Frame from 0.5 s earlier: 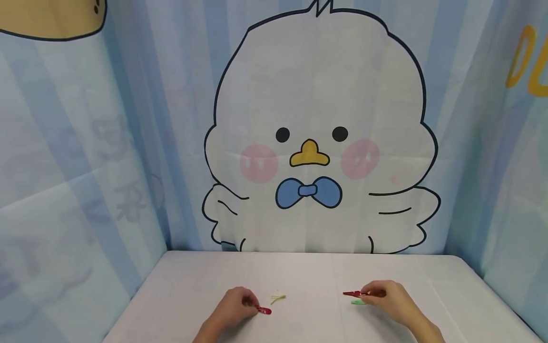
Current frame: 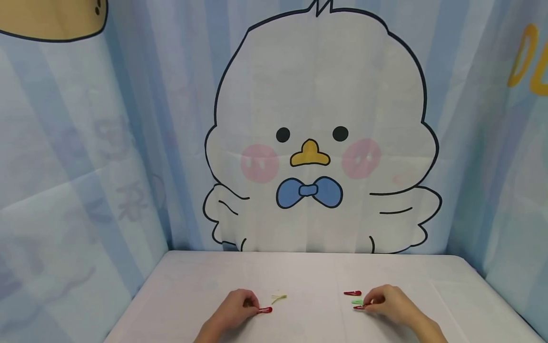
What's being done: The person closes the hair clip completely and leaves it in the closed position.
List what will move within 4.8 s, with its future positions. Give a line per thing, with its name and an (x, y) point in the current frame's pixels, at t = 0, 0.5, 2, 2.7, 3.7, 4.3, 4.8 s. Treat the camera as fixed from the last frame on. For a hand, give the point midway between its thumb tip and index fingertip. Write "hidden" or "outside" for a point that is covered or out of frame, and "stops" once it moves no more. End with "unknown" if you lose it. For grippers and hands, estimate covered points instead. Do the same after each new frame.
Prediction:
red snap hair clip: (264, 310) (267, 296) (300, 296) (302, 297) (300, 301) stops
left hand: (260, 305) (265, 293) (294, 290) (296, 290) (297, 297) stops
right hand: (364, 304) (365, 305) (313, 286) (308, 293) (305, 297) stops

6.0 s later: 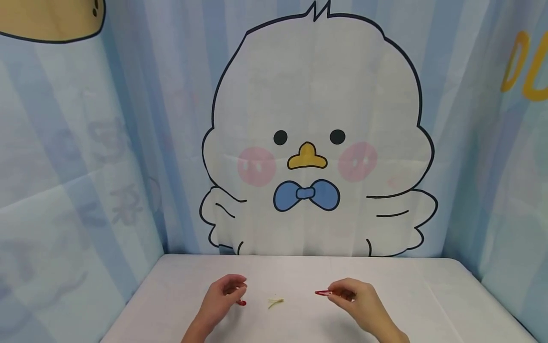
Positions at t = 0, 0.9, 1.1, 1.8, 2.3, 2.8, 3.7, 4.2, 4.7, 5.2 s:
red snap hair clip: (325, 293) (346, 297) (350, 300) (365, 316) (365, 325) stops
red snap hair clip: (241, 302) (241, 302) (241, 302) (239, 301) (238, 297) (238, 289) (257, 284) (271, 288) (282, 292) (294, 294)
left hand: (249, 281) (233, 289) (233, 291) (234, 296) (234, 295) (234, 288) (252, 281) (265, 284) (276, 287) (287, 288)
right hand: (328, 292) (350, 297) (353, 300) (366, 314) (367, 321) (369, 314) (355, 288) (339, 286) (324, 288) (308, 287)

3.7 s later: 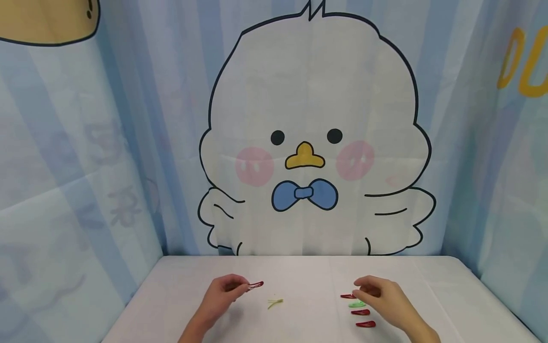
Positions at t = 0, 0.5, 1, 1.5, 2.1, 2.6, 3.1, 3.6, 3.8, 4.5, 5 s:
red snap hair clip: (255, 285) (269, 288) (279, 293) (292, 294) (296, 297) (296, 299) (296, 300) (295, 301) (296, 300) (296, 301) (299, 297)
left hand: (251, 282) (264, 284) (274, 287) (285, 288) (291, 291) (293, 295) (292, 297) (291, 299) (291, 298) (291, 297) (281, 289)
right hand: (354, 287) (338, 285) (323, 287) (307, 287) (303, 293) (303, 295) (301, 295) (300, 296) (299, 296) (298, 300) (303, 296)

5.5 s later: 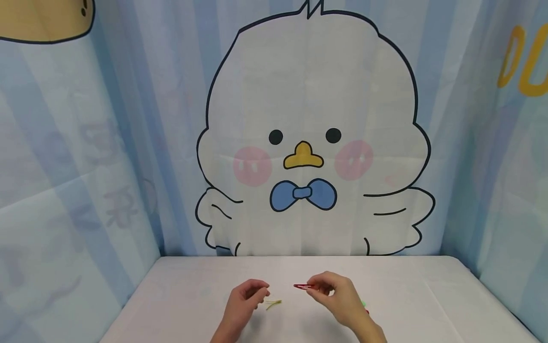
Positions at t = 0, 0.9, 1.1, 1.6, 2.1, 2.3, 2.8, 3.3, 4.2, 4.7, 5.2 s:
red snap hair clip: (304, 286) (317, 283) (319, 285) (323, 290) (327, 298) (327, 298) (327, 298) (327, 298) (327, 298) (327, 298) hidden
yellow snap hair clip: (274, 303) (274, 303) (274, 303) (274, 303) (274, 303) (274, 302) (275, 302) (276, 305) (274, 302) (279, 294) (286, 295)
left hand: (269, 285) (266, 291) (267, 294) (266, 300) (268, 304) (268, 304) (269, 304) (269, 303) (270, 298) (273, 290) (279, 292)
right hand: (308, 287) (321, 283) (322, 284) (325, 289) (330, 295) (330, 293) (329, 288) (328, 287) (325, 282) (319, 283) (309, 288)

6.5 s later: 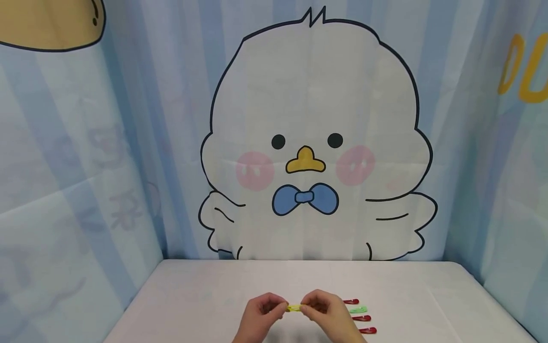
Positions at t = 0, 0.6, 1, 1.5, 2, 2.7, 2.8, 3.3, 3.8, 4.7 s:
yellow snap hair clip: (294, 308) (294, 308) (293, 309) (294, 310) (295, 309) (296, 310) (296, 309) (301, 300) (317, 293) hidden
left hand: (288, 301) (290, 305) (289, 306) (289, 307) (290, 306) (289, 305) (289, 305) (284, 299) (274, 294) unknown
right hand: (302, 302) (302, 303) (300, 305) (301, 307) (300, 305) (298, 310) (298, 309) (305, 298) (321, 293) unknown

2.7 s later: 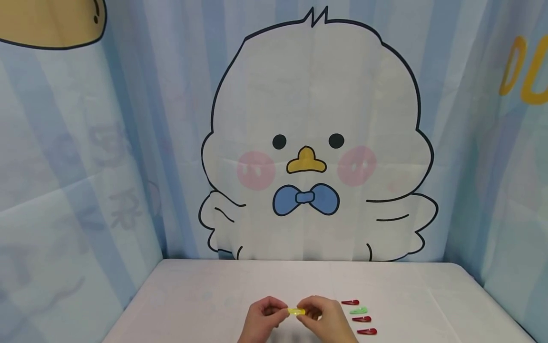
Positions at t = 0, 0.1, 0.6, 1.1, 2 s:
yellow snap hair clip: (296, 311) (296, 310) (302, 301) (318, 294) hidden
left hand: (289, 306) (289, 305) (284, 299) (274, 295) unknown
right hand: (298, 311) (298, 309) (305, 299) (321, 294) unknown

